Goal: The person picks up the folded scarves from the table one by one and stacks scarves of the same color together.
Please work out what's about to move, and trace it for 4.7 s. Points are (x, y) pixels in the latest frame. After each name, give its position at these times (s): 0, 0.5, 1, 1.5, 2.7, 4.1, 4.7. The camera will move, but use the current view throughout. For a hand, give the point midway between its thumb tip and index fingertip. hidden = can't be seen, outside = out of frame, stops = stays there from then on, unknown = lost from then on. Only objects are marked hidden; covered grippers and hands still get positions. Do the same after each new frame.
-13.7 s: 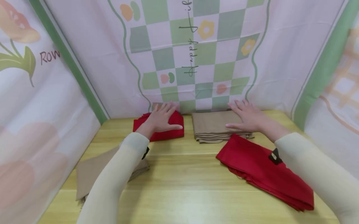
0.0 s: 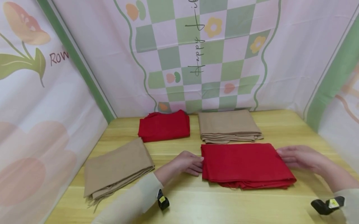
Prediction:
left hand: (211, 161) (201, 154) (185, 143) (171, 133) (148, 124) (151, 128) (149, 127)
right hand: (285, 153) (282, 142) (266, 136) (241, 133) (195, 126) (195, 127) (193, 128)

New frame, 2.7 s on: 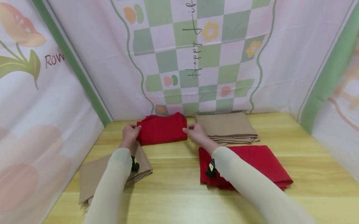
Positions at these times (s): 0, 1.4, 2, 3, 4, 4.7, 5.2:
left hand: (145, 126) (148, 130) (146, 129) (149, 129) (153, 121) (154, 120) (157, 119)

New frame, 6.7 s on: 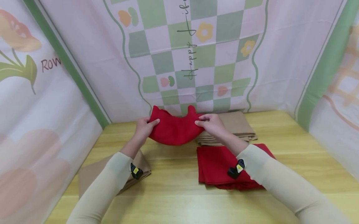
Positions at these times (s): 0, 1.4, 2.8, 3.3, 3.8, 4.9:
smaller folded red scarf: (176, 129) (198, 134) (223, 141) (231, 144) (235, 148) (239, 155)
left hand: (167, 121) (185, 129) (206, 136) (213, 140) (218, 142) (221, 149)
right hand: (204, 121) (229, 125) (257, 130) (266, 134) (271, 138) (275, 146)

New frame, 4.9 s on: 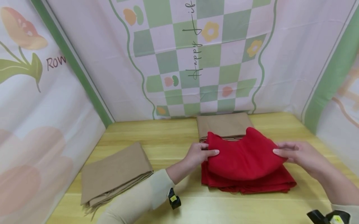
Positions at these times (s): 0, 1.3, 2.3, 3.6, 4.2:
left hand: (225, 150) (222, 158) (220, 163) (219, 164) (213, 162)
right hand: (281, 149) (287, 164) (287, 168) (289, 169) (291, 156)

